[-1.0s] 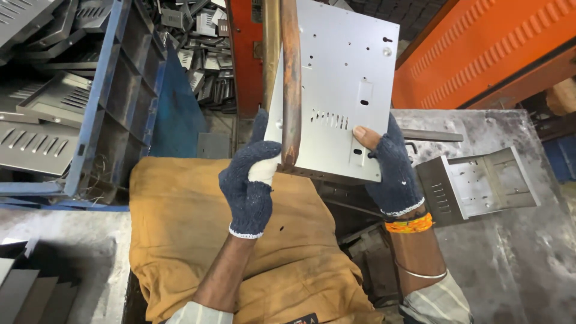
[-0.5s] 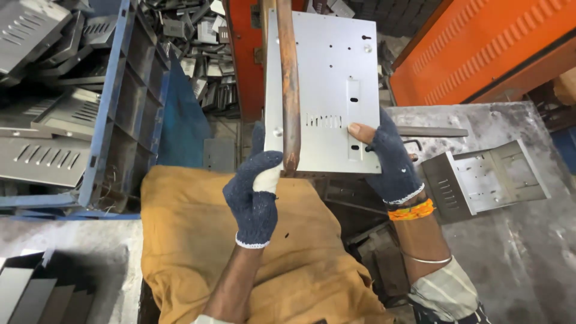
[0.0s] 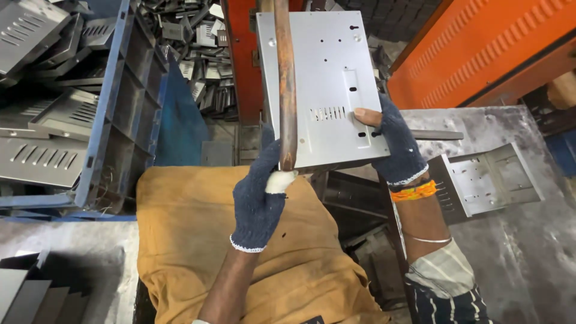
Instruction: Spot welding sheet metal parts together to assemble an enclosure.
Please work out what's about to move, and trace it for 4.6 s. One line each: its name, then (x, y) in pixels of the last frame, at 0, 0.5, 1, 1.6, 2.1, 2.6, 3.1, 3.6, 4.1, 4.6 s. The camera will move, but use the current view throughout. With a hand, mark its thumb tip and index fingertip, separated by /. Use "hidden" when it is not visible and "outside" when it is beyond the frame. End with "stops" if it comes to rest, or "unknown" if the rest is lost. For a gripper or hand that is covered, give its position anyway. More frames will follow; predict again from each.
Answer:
gray vented sheet metal enclosure: (321, 92) (311, 90) (307, 91) (300, 92) (305, 84) (295, 91) (288, 92) (257, 97) (306, 147) (324, 219)
left hand: (286, 176)/(278, 144) (283, 181)/(277, 150) (270, 177)/(265, 148) (264, 169)/(260, 151) (289, 174)/(275, 146) (266, 167)/(243, 136) (234, 171)/(226, 149) (207, 165)/(198, 146) (265, 171)/(262, 163) (319, 193)/(326, 187)
right hand: (363, 112)/(349, 97) (354, 105)/(340, 90) (348, 113)/(333, 93) (341, 111)/(331, 88) (349, 100)/(335, 84) (336, 107)/(325, 90) (320, 122)/(308, 92) (304, 123)/(302, 92) (339, 150)/(324, 147) (388, 179)/(405, 163)

